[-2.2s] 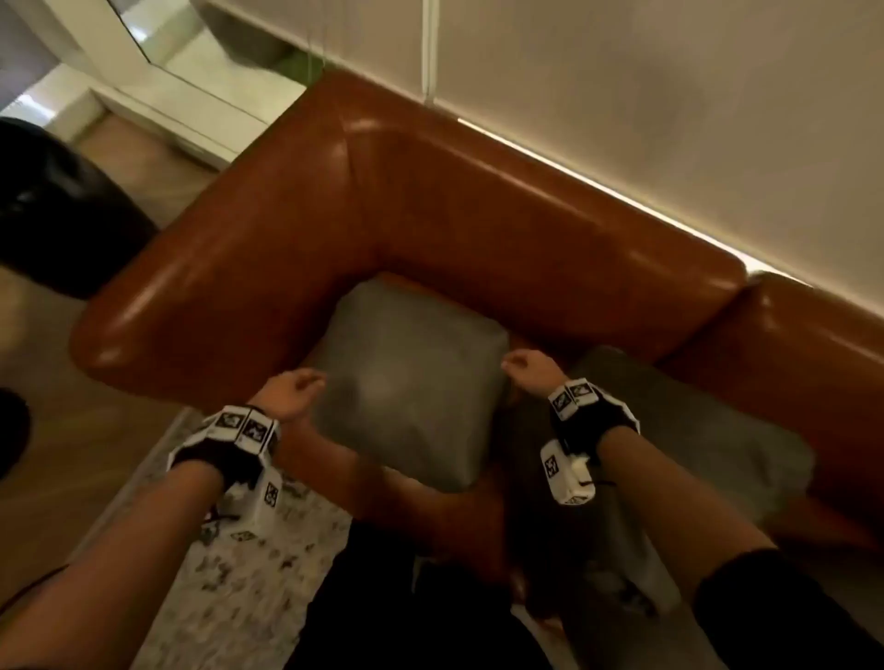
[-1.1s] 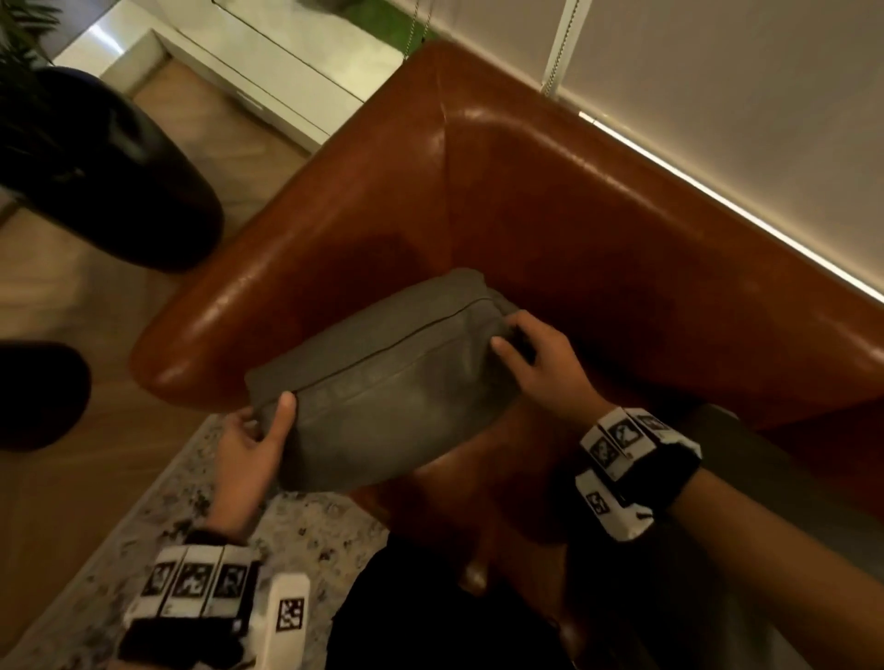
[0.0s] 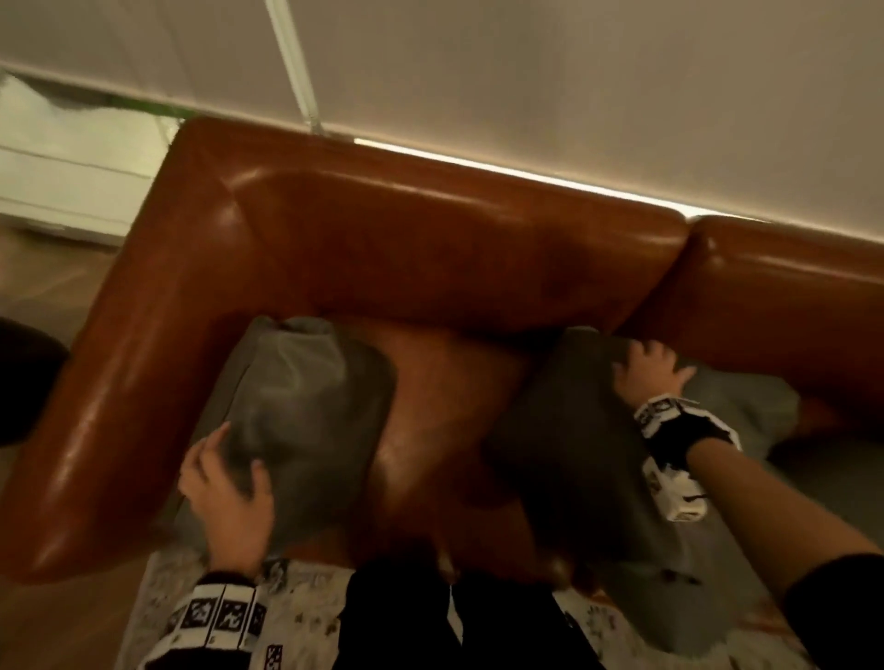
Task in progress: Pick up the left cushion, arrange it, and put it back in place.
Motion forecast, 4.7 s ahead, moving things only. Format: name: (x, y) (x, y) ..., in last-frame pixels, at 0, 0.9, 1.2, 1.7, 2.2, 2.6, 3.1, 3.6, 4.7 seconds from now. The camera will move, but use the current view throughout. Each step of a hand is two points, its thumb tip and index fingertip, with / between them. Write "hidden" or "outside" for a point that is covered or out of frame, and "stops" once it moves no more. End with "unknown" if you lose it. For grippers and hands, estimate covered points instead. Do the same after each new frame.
gray square cushion: (293, 428) (229, 423) stops
large gray cushion: (635, 470) (553, 436) (519, 400) (497, 372) (494, 347) (501, 345) (371, 335) stops
plump gray cushion: (836, 483) (836, 483) (836, 483) (836, 483) (836, 483) (836, 483) (779, 514) outside outside
left hand: (259, 459)/(228, 428) (485, 331)/(457, 332) (443, 317)/(423, 328) (453, 354)/(434, 305) (439, 320)/(429, 293) (503, 322)/(492, 274) (658, 452)/(663, 439) (598, 500)/(577, 508) (740, 386)/(700, 360)
right hand: (616, 365)/(634, 345) (699, 441)/(721, 446) (742, 425)/(770, 428) (632, 384)/(648, 369) (659, 349)/(641, 333) (672, 376)/(676, 351) (736, 442)/(743, 449) (763, 469)/(760, 480) (873, 395)/(869, 410)

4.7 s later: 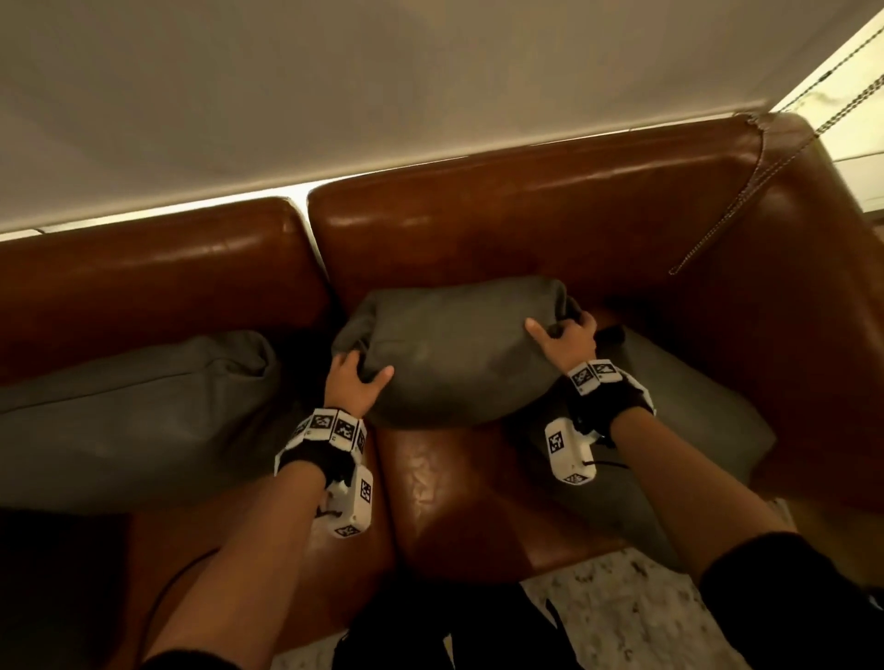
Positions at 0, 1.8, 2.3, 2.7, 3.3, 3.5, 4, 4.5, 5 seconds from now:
plump gray cushion: (459, 351) (418, 366) stops
gray zippered cushion: (670, 435) (612, 442) (681, 437) (679, 403) (712, 403) (702, 406) (680, 406) (713, 406) (700, 414)
left hand: (391, 369)/(361, 351) (630, 440)/(624, 424) (696, 331)/(685, 339) (690, 332)/(683, 325) (735, 312)/(728, 301) (728, 310)/(723, 315) (715, 322)/(714, 315) (727, 266)/(727, 277) (738, 276)/(732, 304)
right hand: (527, 321)/(550, 330) (758, 418)/(752, 423) (857, 492)/(855, 490) (748, 502)/(748, 486) (825, 492)/(823, 480) (805, 499)/(793, 481) (789, 504)/(799, 484) outside/(872, 546) (854, 532)/(845, 539)

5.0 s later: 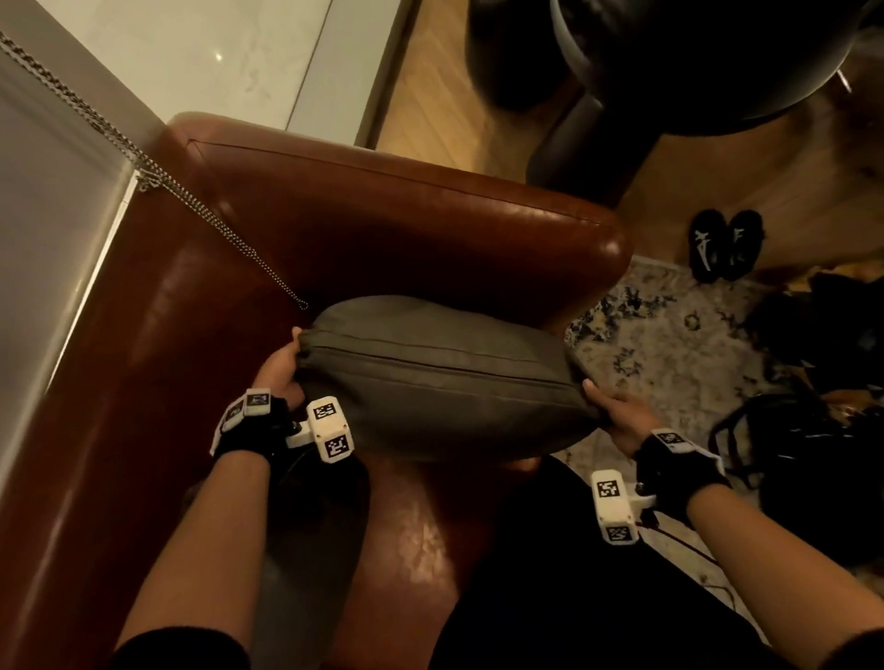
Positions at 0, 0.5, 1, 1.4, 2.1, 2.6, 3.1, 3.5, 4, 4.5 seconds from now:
gray zippered cushion: (445, 380) (450, 374) (403, 379) (400, 379) (417, 396) (427, 399) (432, 401) (438, 402) (447, 407) (452, 397)
left hand: (302, 325)/(332, 339) (322, 312)/(345, 308) (262, 348)/(244, 325) (237, 355)/(231, 348) (237, 367)/(246, 376) (261, 367)/(249, 374) (253, 371)/(263, 374) (251, 378)/(279, 391) (287, 383)/(280, 387) (271, 375)/(262, 379)
right hand: (579, 383)/(580, 397) (500, 329)/(464, 341) (521, 355)/(511, 343) (541, 344)/(544, 343) (539, 339)/(541, 355) (569, 347)/(570, 360) (576, 361)/(578, 365) (571, 335)/(557, 348) (574, 351)/(584, 365) (607, 346)/(615, 366)

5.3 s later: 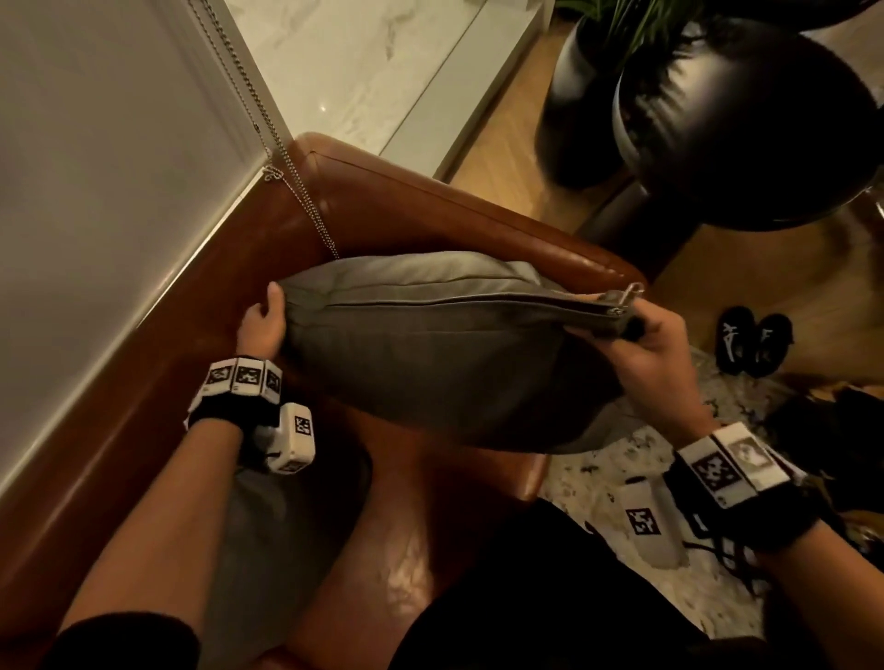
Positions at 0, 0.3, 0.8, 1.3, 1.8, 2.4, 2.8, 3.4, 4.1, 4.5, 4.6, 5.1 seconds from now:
gray zippered cushion: (456, 348) (466, 337) (450, 365) (470, 382) (476, 379) (463, 376) (449, 367) (452, 381) (460, 350) (462, 353) (466, 360) (471, 333)
left hand: (275, 286)/(274, 313) (340, 252)/(344, 259) (477, 329)/(482, 335) (361, 352)/(357, 357) (358, 335)/(336, 340) (360, 325)/(362, 354) (299, 291)/(289, 304) (349, 361)/(339, 366) (333, 279)/(337, 302) (336, 287)/(337, 300) (358, 283)/(324, 262) (418, 332)/(452, 267)
right hand: (566, 322)/(562, 295) (622, 348)/(628, 329) (548, 383)/(552, 374) (578, 380)/(580, 387) (605, 360)/(597, 383) (550, 358)/(561, 381) (578, 318)/(581, 356) (504, 387)/(519, 365) (591, 349)/(602, 368) (449, 447)/(422, 414) (446, 461)/(411, 446) (454, 427)/(423, 415)

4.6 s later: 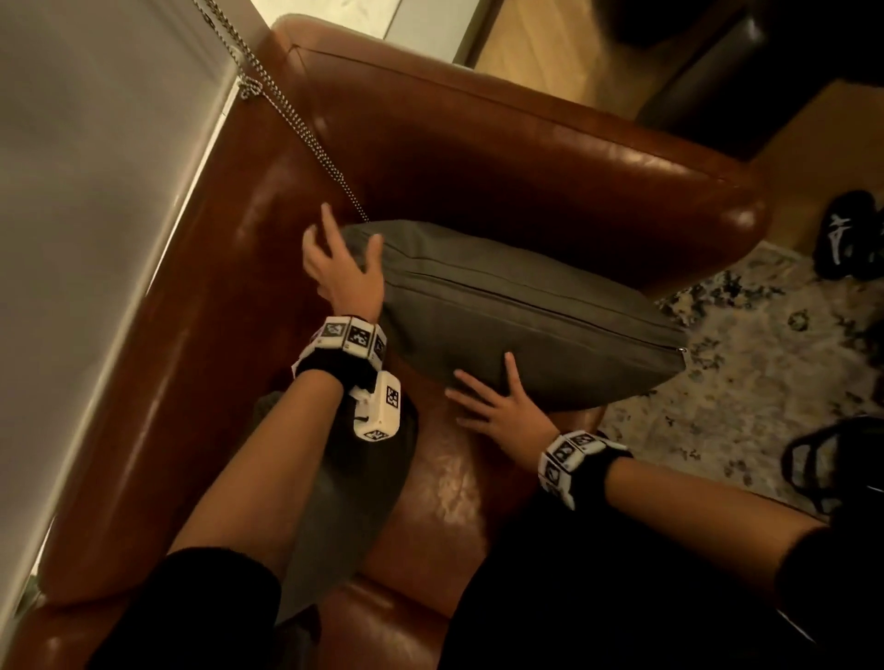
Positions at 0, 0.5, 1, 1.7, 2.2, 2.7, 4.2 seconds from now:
gray zippered cushion: (518, 318) (522, 280) (527, 287) (496, 312) (510, 310) (510, 317) (497, 334)
left hand: (377, 234)/(331, 209) (457, 285)/(495, 198) (454, 304)/(503, 203) (446, 344)/(474, 254) (350, 219)/(354, 230) (360, 213)/(361, 232) (332, 253)/(323, 260)
right hand: (499, 430)/(459, 414) (505, 390)/(468, 376) (500, 409)/(474, 368) (529, 386)/(548, 302) (678, 311)/(669, 364) (583, 290)/(595, 264) (639, 375)/(641, 384)

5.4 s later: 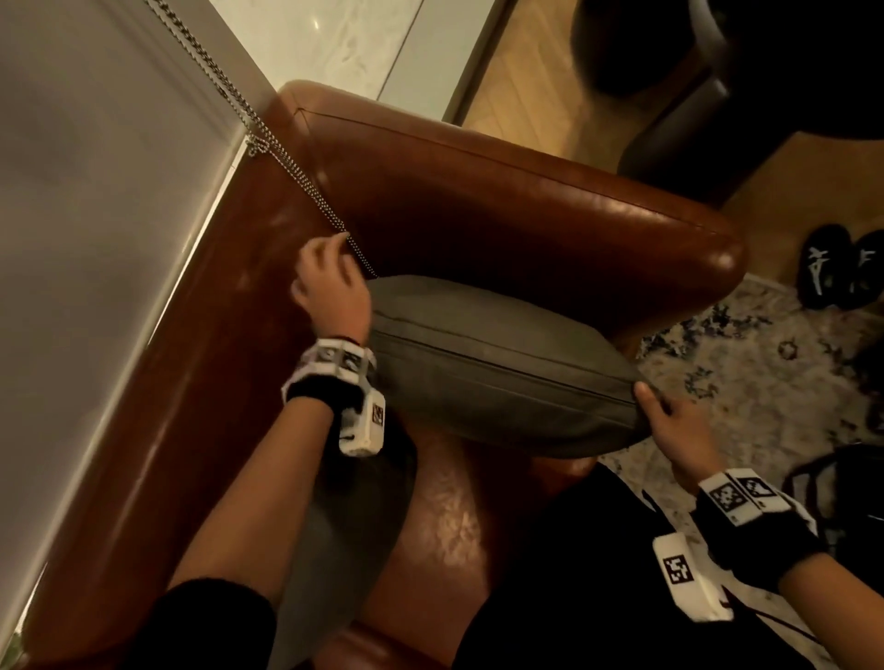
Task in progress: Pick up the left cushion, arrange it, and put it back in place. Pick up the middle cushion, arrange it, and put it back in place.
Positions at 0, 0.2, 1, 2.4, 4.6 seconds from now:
plump gray cushion: (338, 532) (338, 532) (338, 532) (338, 532) (260, 647)
gray zippered cushion: (497, 366) (481, 361) (494, 357) (507, 350) (400, 395)
left hand: (344, 258)/(347, 239) (554, 398)/(571, 360) (333, 257)/(334, 290) (352, 252)/(349, 272) outside
right hand: (639, 377)/(637, 416) (641, 372)/(642, 406) (655, 358)/(646, 393) (657, 354)/(670, 380) (253, 536)/(275, 494)

